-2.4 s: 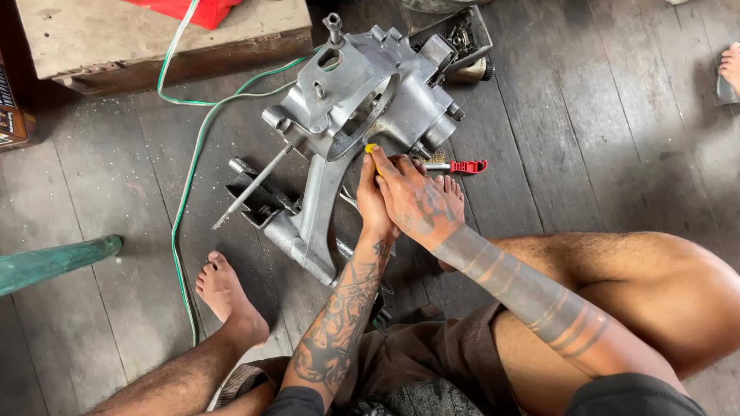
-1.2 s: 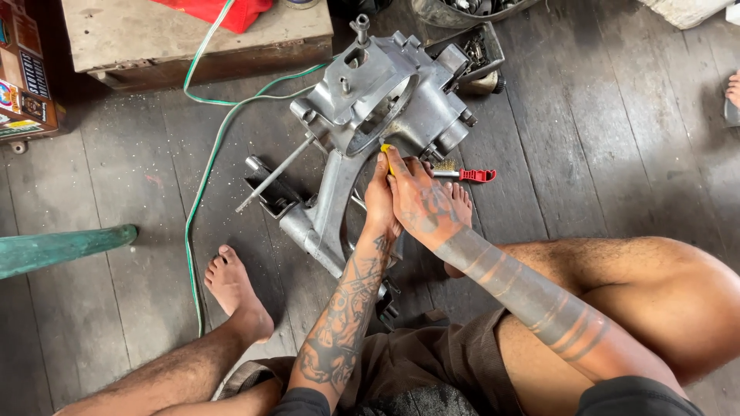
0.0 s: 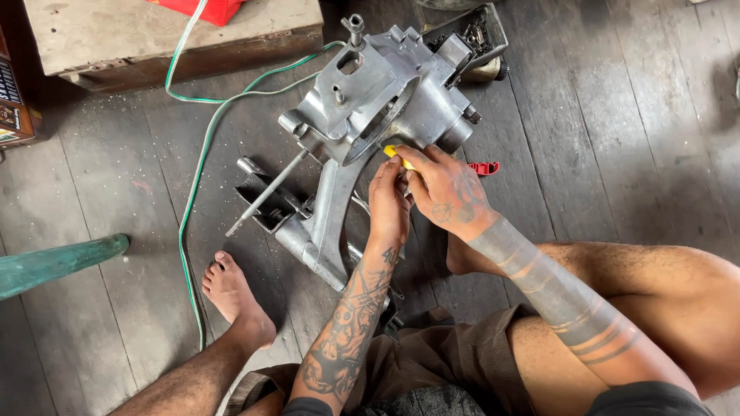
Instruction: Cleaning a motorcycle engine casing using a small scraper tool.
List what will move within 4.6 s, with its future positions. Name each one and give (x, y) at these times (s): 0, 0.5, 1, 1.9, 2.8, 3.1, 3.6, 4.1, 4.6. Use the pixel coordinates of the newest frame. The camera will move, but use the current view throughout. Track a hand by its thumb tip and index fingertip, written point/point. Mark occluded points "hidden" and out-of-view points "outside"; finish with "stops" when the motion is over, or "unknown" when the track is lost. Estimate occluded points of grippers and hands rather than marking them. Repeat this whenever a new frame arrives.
left hand: (395, 159)/(406, 166) (393, 162)/(407, 155) (397, 161)/(412, 154) (392, 160)/(407, 153) stops
right hand: (411, 175)/(395, 151) (417, 171)/(395, 148) (414, 169)/(394, 147) (413, 168)/(395, 149) (414, 170)/(396, 149) (413, 167)/(396, 144) (415, 172)/(396, 150) (391, 165)/(406, 151) (412, 171)/(401, 145)

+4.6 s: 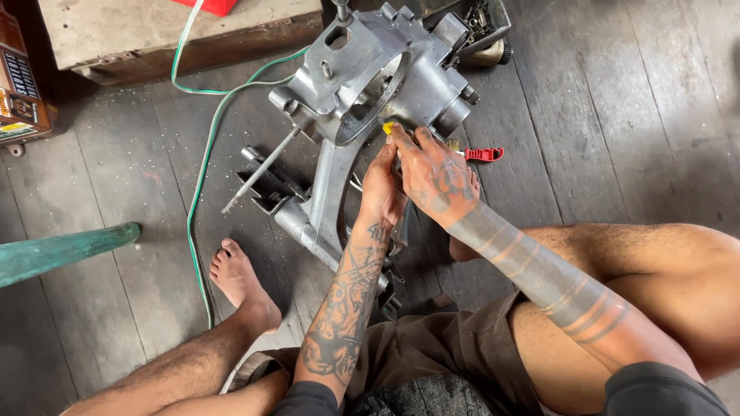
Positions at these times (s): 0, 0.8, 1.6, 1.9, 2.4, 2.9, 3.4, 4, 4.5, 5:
yellow utility knife scraper: (391, 133) (396, 127) (391, 133) (394, 132) (388, 134) (395, 130) (399, 123) (389, 113) (385, 117) (393, 131)
left hand: (388, 142)/(401, 139) (389, 138)/(407, 132) (387, 138)/(404, 130) (382, 139)/(400, 133) (383, 141)/(402, 137) (387, 140)/(405, 135) (398, 130)/(411, 136) (391, 120)/(414, 144) (386, 120)/(408, 142) (388, 132)/(400, 151)
right hand: (406, 155)/(395, 130) (408, 149)/(395, 122) (402, 151)/(393, 128) (401, 157)/(391, 130) (400, 152)/(390, 129) (404, 158)/(391, 130) (413, 135)/(400, 121) (403, 120)/(387, 107) (396, 123)/(380, 116) (396, 146)/(384, 123)

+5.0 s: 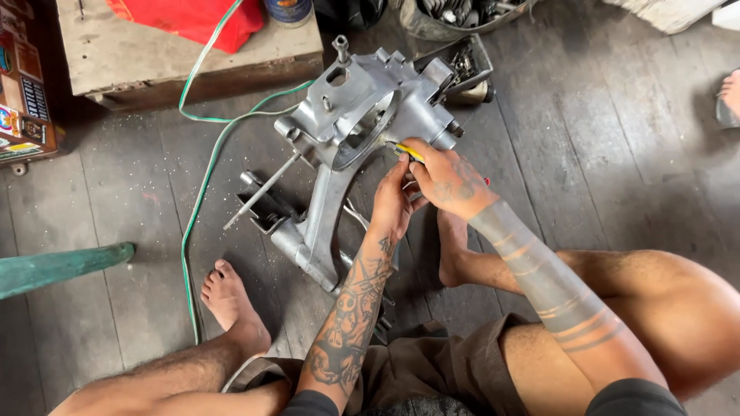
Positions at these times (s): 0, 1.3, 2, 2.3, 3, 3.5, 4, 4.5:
yellow utility knife scraper: (410, 153) (403, 201) (371, 200) (380, 191) (377, 187) (382, 197) (385, 203) (377, 226)
left hand: (405, 154)/(416, 171) (393, 191)/(400, 191) (375, 211)/(360, 186) (386, 198)/(372, 178) (383, 195)/(370, 176) (385, 205)/(375, 183) (394, 210)/(379, 185) (381, 235)/(380, 203)
right hand: (414, 168)/(402, 145) (404, 243)/(411, 207) (384, 228)/(377, 196) (392, 227)/(387, 191) (394, 224)/(382, 190) (392, 222)/(384, 190) (387, 233)/(392, 193) (381, 251)/(382, 212)

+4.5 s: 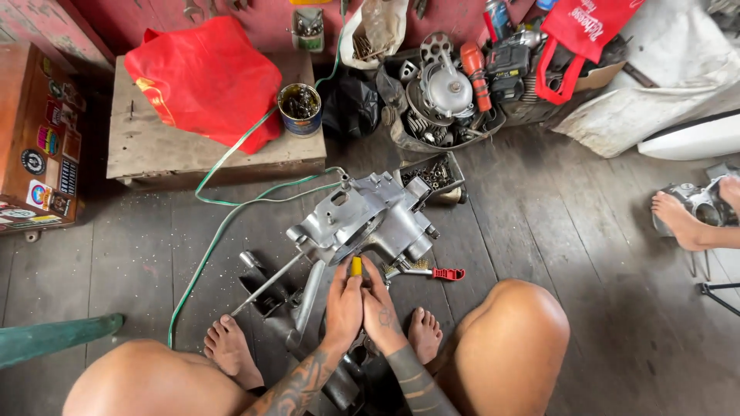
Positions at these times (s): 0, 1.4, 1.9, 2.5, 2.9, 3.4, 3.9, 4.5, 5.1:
yellow utility knife scraper: (356, 268) (358, 232) (362, 222) (365, 221) (365, 220) (365, 219) (367, 218) (365, 219) (363, 226)
left hand: (360, 275)/(360, 249) (362, 234)/(368, 236) (364, 213)/(373, 224) (369, 215)/(363, 215) (369, 218)/(363, 214) (369, 216)/(364, 212) (369, 215)/(364, 211) (368, 216)/(364, 212) (364, 224)/(363, 229)
right hand: (359, 290)/(361, 257) (363, 250)/(363, 228) (365, 242)/(366, 220) stops

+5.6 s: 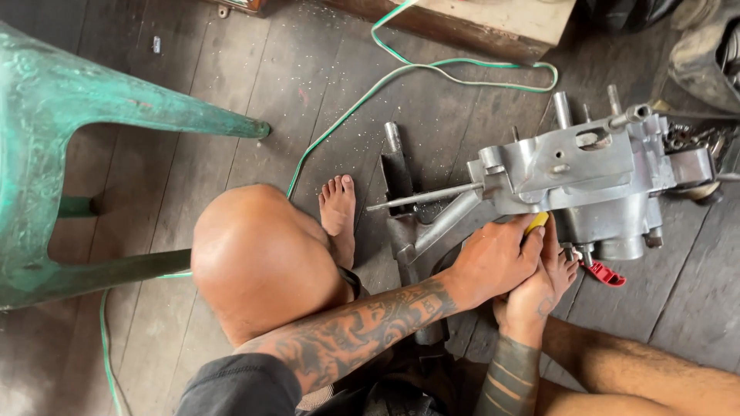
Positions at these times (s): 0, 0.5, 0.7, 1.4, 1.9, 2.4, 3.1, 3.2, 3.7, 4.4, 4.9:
left hand: (542, 230)/(538, 230) (537, 240)/(537, 225) (531, 242)/(534, 219) (525, 252)/(528, 222) (540, 250)/(544, 221) (537, 245)/(543, 217) (536, 245)/(545, 215) (540, 246)/(545, 216) (542, 243)/(548, 212) (549, 240)/(554, 211) (553, 240)/(563, 209)
right hand: (520, 254)/(545, 216) (535, 248)/(547, 221) (535, 247)/(542, 222) (505, 273)/(534, 229) (529, 246)/(539, 225) (528, 245)/(542, 223) (528, 244)/(542, 222) (529, 245)/(543, 223) (529, 243)/(544, 221) (527, 244)/(543, 218) (528, 245)/(551, 220)

